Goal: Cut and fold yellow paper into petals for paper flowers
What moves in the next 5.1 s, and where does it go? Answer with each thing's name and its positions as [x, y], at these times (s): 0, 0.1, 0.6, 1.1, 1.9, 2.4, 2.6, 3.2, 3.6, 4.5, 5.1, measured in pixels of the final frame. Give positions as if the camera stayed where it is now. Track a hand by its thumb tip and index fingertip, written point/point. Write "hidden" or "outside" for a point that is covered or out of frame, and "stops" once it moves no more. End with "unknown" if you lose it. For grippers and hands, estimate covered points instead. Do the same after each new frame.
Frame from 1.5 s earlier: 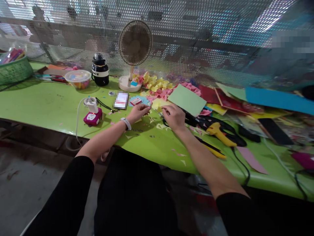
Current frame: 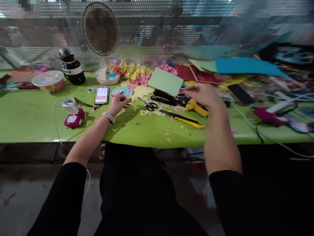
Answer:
yellow hot glue gun: [195, 106] [195, 106] [193, 103] [211, 89] [153, 99] [153, 101] [153, 101] [153, 101] [152, 101] [152, 101] [163, 96]
left hand: [132, 99]/[127, 102] [132, 99]/[127, 102] [131, 100]/[127, 102] [133, 100]/[128, 101] [137, 104]/[130, 104] stops
right hand: [185, 94]/[184, 92] [192, 100]/[193, 96] [192, 111]/[199, 102] [200, 93]/[203, 94] [146, 105]/[151, 110] [144, 107]/[150, 110] [144, 107]/[150, 110] [144, 108]/[151, 111] [144, 108]/[151, 112] [143, 110]/[149, 110] [153, 102]/[157, 103]

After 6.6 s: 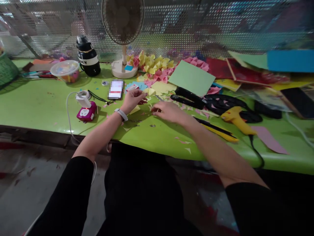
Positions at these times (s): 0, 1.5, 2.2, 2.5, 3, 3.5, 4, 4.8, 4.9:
folded yellow paper petal: [150, 92] [157, 102] [157, 102] [156, 103] [156, 103] [157, 103] [158, 103] [158, 99] [158, 99]
left hand: [149, 94]/[145, 97] [157, 106]/[151, 104] [157, 107]/[152, 105] [157, 108]/[152, 106] [157, 107]/[152, 106] [157, 107]/[152, 106] [158, 108]/[153, 107] [156, 105]/[152, 102] [155, 104]/[152, 101]
right hand: [153, 114]/[152, 114] [161, 105]/[162, 107] [161, 105]/[161, 107] [161, 105]/[161, 108] [161, 106]/[161, 108] [160, 108]/[163, 104] [159, 105]/[164, 101] [167, 100]/[165, 95] [163, 103]/[161, 98]

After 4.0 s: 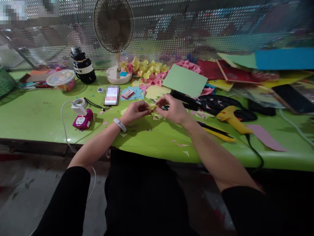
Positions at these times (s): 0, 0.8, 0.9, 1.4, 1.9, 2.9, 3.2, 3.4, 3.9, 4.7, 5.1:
folded yellow paper petal: [153, 108] [153, 104] [153, 103] [155, 99] [153, 103] [180, 125] stops
left hand: [153, 113]/[148, 111] [151, 110]/[147, 107] [150, 109]/[147, 106] [141, 102]/[145, 100] [134, 94]/[136, 92] [133, 104]/[127, 105] [134, 103]/[129, 104] [135, 103]/[130, 105] [135, 103]/[131, 104] [137, 105]/[135, 107] [141, 93]/[145, 103]
right hand: [154, 110]/[158, 105] [161, 104]/[159, 99] [158, 107]/[156, 103] [161, 101]/[160, 97] [156, 104]/[153, 101] [164, 94]/[162, 95] [162, 93]/[160, 92] [160, 94]/[156, 93] [155, 97]/[155, 93] [152, 95]/[156, 96] [150, 96]/[149, 98]

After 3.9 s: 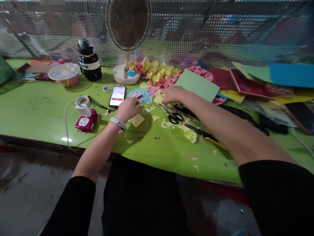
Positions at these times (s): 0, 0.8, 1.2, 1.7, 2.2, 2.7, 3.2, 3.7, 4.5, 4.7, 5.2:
small yellow paper square: [159, 98] [159, 97] [160, 97] [161, 109] [163, 112] [162, 112] [162, 112] [161, 111] [167, 104] [166, 107] [160, 113]
left hand: [143, 107]/[138, 107] [146, 109]/[142, 110] [153, 97]/[155, 108] [157, 109]/[160, 110] [166, 116]/[164, 112] [164, 115]/[163, 111] [165, 116]/[164, 110] [162, 113]/[160, 102] [153, 103]/[150, 95] [159, 103]/[157, 105] [157, 112]/[154, 113]
right hand: [163, 101]/[162, 97] [160, 99]/[164, 100] [160, 101]/[159, 103] [165, 114]/[163, 115] [166, 114]/[172, 119] [166, 114]/[172, 116] [169, 110]/[173, 115] [164, 115]/[167, 119] [170, 109]/[172, 114] [165, 111]/[166, 116] [166, 119]/[162, 113]

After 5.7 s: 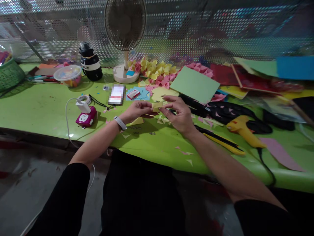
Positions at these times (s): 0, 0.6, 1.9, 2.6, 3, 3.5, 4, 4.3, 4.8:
small yellow paper square: [156, 107] [157, 109] [159, 110] [157, 114] [158, 111] [153, 101] [152, 102] [150, 99] [148, 97]
left hand: [156, 110]/[153, 109] [158, 111]/[156, 112] [158, 110]/[155, 113] [158, 119]/[152, 119] [160, 113]/[154, 114] [153, 104]/[149, 105] [152, 104]/[147, 104] [151, 102]/[148, 102] [149, 100]/[146, 99]
right hand: [160, 110]/[161, 110] [159, 109]/[163, 111] [162, 105]/[167, 107] [156, 111]/[164, 118] [159, 108]/[165, 115] [173, 114]/[177, 113] [176, 115]/[179, 114] [169, 109]/[175, 108] [162, 117]/[166, 116]

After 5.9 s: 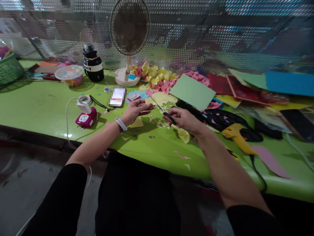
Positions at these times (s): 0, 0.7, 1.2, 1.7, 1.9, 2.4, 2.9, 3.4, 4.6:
small yellow paper square: [150, 102] [150, 102] [151, 103] [152, 105] [152, 107] [151, 105] [150, 110] [139, 95] hidden
left hand: [151, 105]/[146, 105] [151, 104]/[148, 104] [150, 104]/[148, 104] [150, 105]/[149, 105] [151, 107]/[149, 107] [149, 105]/[147, 105] [149, 108]/[147, 104] [138, 94]/[134, 95] [138, 100]/[139, 96]
right hand: [161, 119]/[168, 119] [161, 119]/[168, 119] [161, 119]/[168, 120] [160, 119]/[168, 121] [161, 119]/[168, 121] [163, 118]/[169, 118] [166, 117]/[170, 116] [166, 120]/[169, 119] [157, 104]/[157, 105]

